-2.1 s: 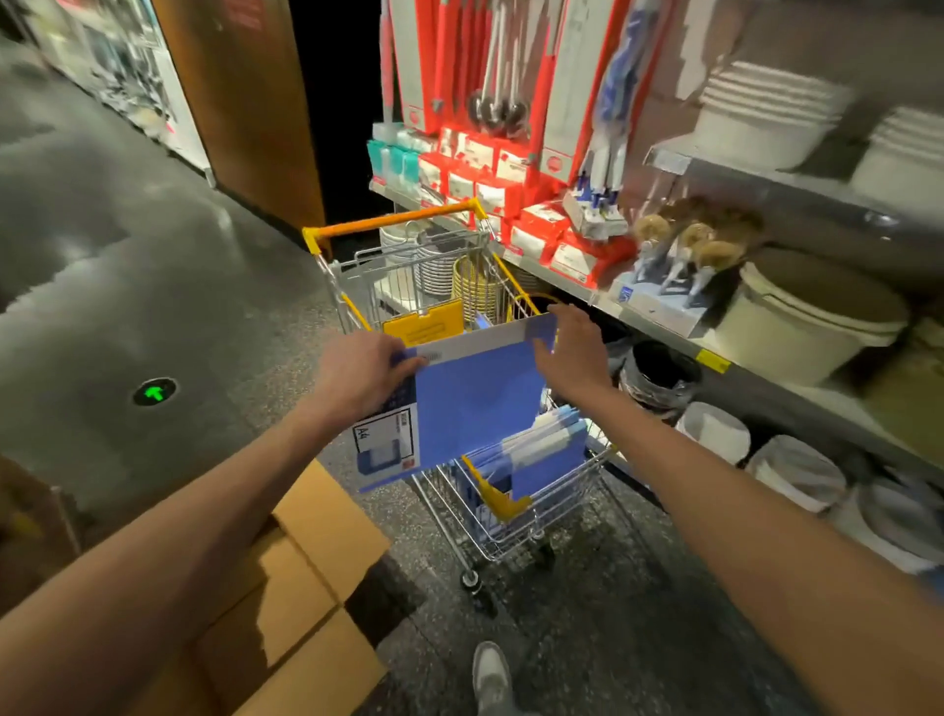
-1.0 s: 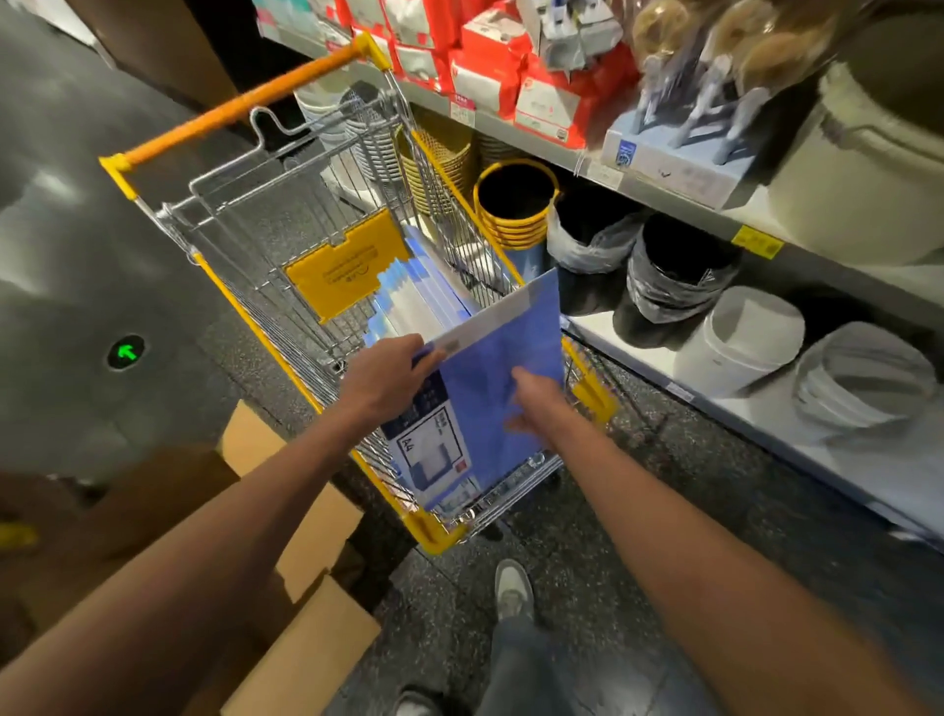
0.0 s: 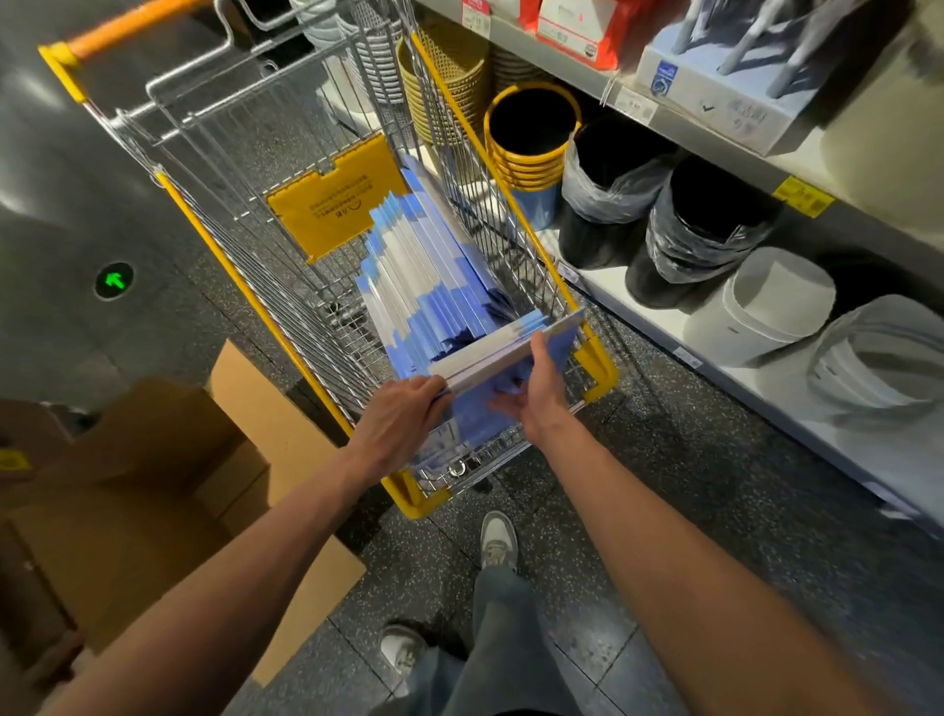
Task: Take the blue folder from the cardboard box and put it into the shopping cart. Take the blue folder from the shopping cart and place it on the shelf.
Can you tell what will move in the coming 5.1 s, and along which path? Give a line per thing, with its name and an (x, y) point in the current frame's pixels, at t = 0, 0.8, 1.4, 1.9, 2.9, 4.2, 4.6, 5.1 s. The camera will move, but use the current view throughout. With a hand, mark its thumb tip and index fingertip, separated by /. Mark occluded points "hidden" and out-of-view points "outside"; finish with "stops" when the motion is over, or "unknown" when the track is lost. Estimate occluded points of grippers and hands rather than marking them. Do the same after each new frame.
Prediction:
wire shopping cart with yellow trim: (369, 244) (369, 244) (367, 256) (382, 335) (502, 713) outside outside outside
blue folders with white spine labels: (494, 387) (485, 394) outside outside outside outside outside outside
left hand: (448, 393)/(437, 399) (429, 412)/(422, 392) (385, 455)/(370, 407) (363, 562)/(364, 500) outside outside outside outside
right hand: (532, 333)/(516, 349) (503, 384)/(506, 390) (493, 450)/(523, 460) (486, 568)/(509, 559) outside outside outside outside

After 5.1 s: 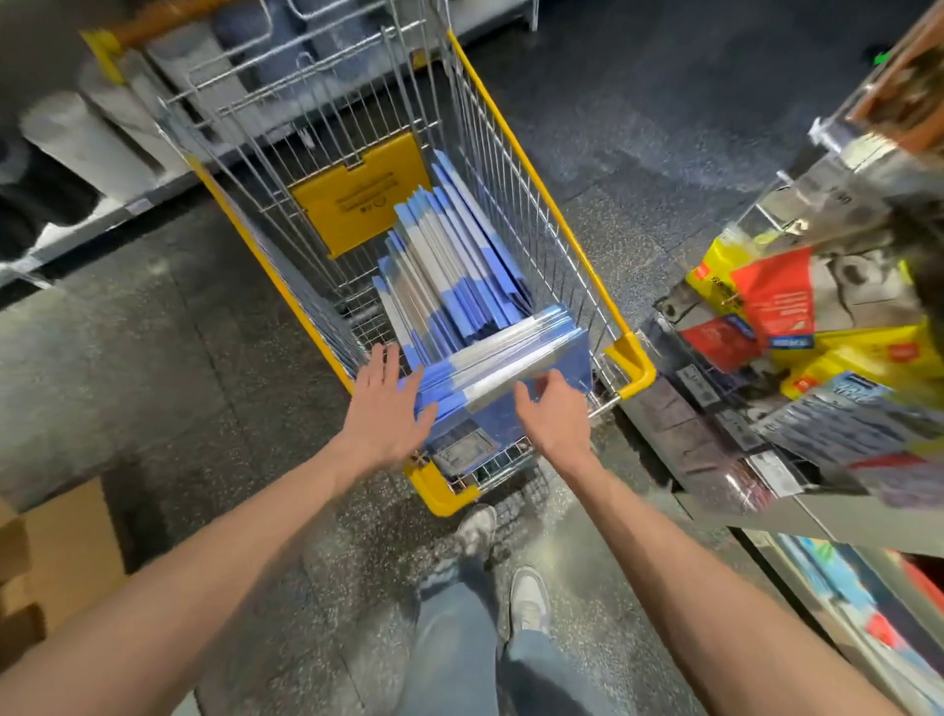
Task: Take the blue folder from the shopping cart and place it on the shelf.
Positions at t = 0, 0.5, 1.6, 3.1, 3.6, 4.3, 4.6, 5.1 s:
blue folders with white spine labels: (504, 396) (537, 409) (547, 443) (555, 387) (554, 382) (571, 378) (576, 349) (584, 269)
left hand: (435, 400)/(419, 359) (484, 380)/(499, 345) (482, 365)/(500, 337) (492, 386)/(468, 387) (477, 405)/(451, 404) (518, 336)/(515, 365) (533, 301)/(526, 338) (504, 299)/(488, 367)
right hand: (521, 381)/(539, 388) (526, 367)/(539, 387) (527, 370)/(539, 398) (517, 331)/(541, 352) (503, 361)/(537, 354) (548, 317)/(574, 339) (606, 297)/(608, 300) (850, 379)/(845, 344)

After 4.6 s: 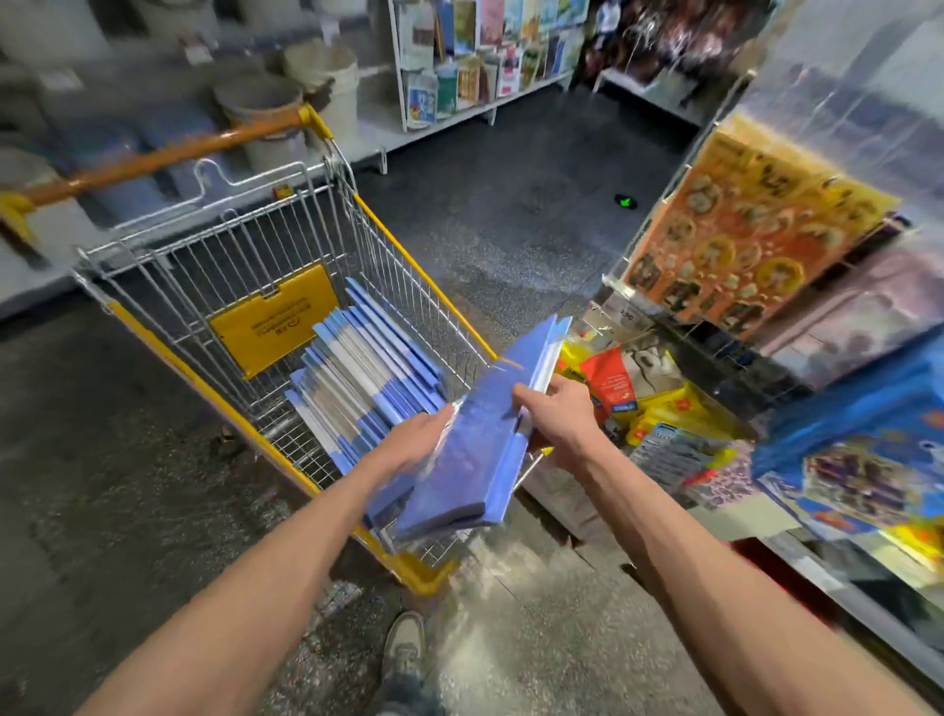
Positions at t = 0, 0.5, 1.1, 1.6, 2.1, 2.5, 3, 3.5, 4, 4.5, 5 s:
blue folders with white spine labels: (479, 435) (550, 452) (797, 488) hidden hidden hidden hidden hidden hidden hidden hidden
left hand: (455, 406)/(450, 434) (460, 414)/(451, 464) (704, 426)/(492, 363) unknown
right hand: (514, 399)/(513, 399) (655, 435)/(648, 420) outside unknown

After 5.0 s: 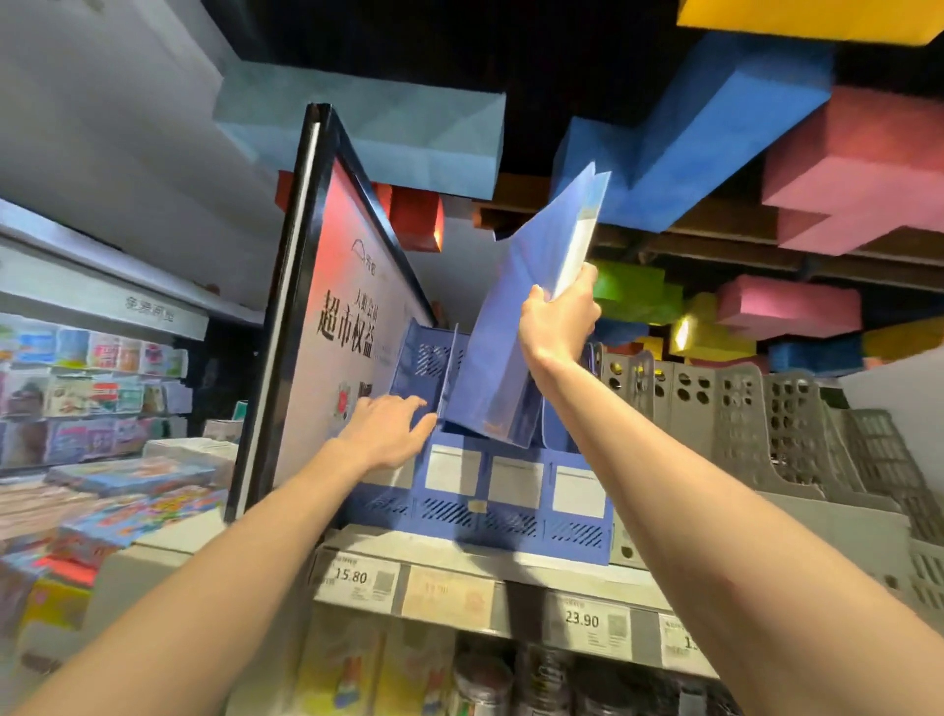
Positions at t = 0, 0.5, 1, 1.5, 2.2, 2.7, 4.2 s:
blue folders with white spine labels: (519, 313) (506, 317) (486, 318) (491, 331) (481, 333) (491, 334) (482, 375)
left hand: (432, 414)/(423, 403) (436, 412)/(429, 397) (437, 413)/(434, 398) (494, 406)/(480, 374) (464, 412)/(476, 379) (471, 418)/(478, 383) (466, 415)/(471, 394)
right hand: (544, 291)/(566, 276) (516, 303)/(535, 288) (494, 305)/(513, 293) (497, 303)/(512, 307) (495, 343)/(499, 366) (495, 356)/(479, 355) (498, 394)/(474, 407)

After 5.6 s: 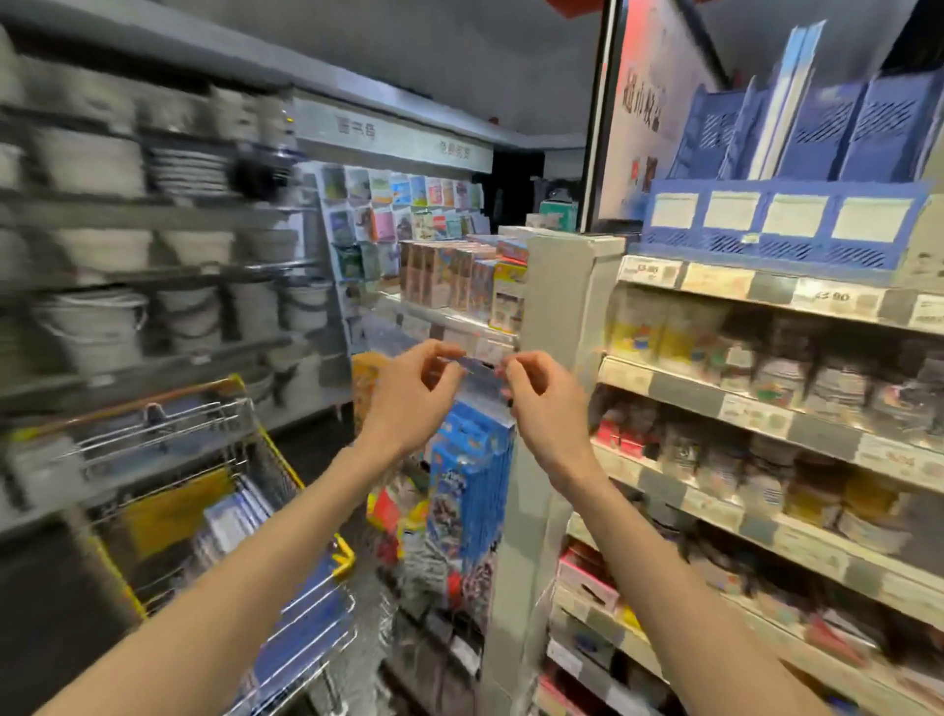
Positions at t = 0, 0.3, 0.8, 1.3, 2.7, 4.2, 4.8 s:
blue folders with white spine labels: hidden hidden (252, 614) (252, 614) (279, 637) (265, 621) (235, 579)
left hand: (456, 366)/(467, 361) (300, 470)/(309, 463) (165, 539)/(176, 537) (208, 553)/(217, 549) (247, 603)/(256, 588) (222, 583)/(230, 586) (221, 540)/(220, 557)
right hand: (509, 362)/(497, 372) (342, 472)/(329, 476) (216, 534)/(207, 541) (250, 556)/(243, 558) (290, 611)/(287, 609) (277, 585)/(275, 596) (267, 534)/(264, 542)

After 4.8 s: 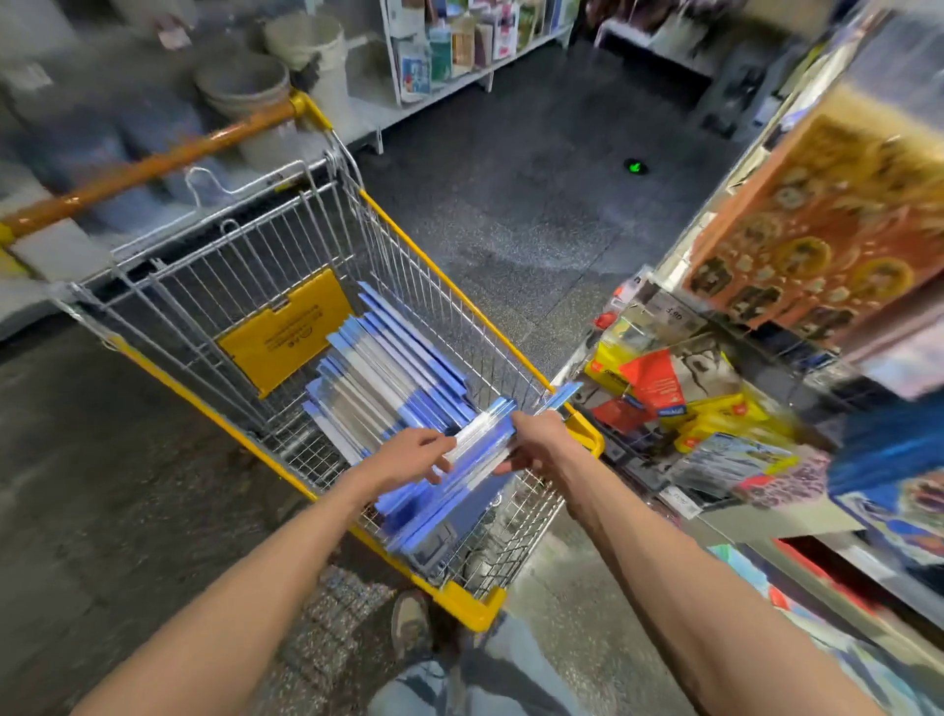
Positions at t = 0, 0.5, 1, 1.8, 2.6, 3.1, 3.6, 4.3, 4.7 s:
blue folders with white spine labels: (479, 480) (534, 475) (858, 710) hidden hidden hidden hidden hidden hidden
left hand: (455, 439)/(451, 453) (528, 400)/(501, 408) (710, 487)/(618, 509) unknown
right hand: (516, 426)/(516, 439) (617, 420)/(616, 436) outside unknown

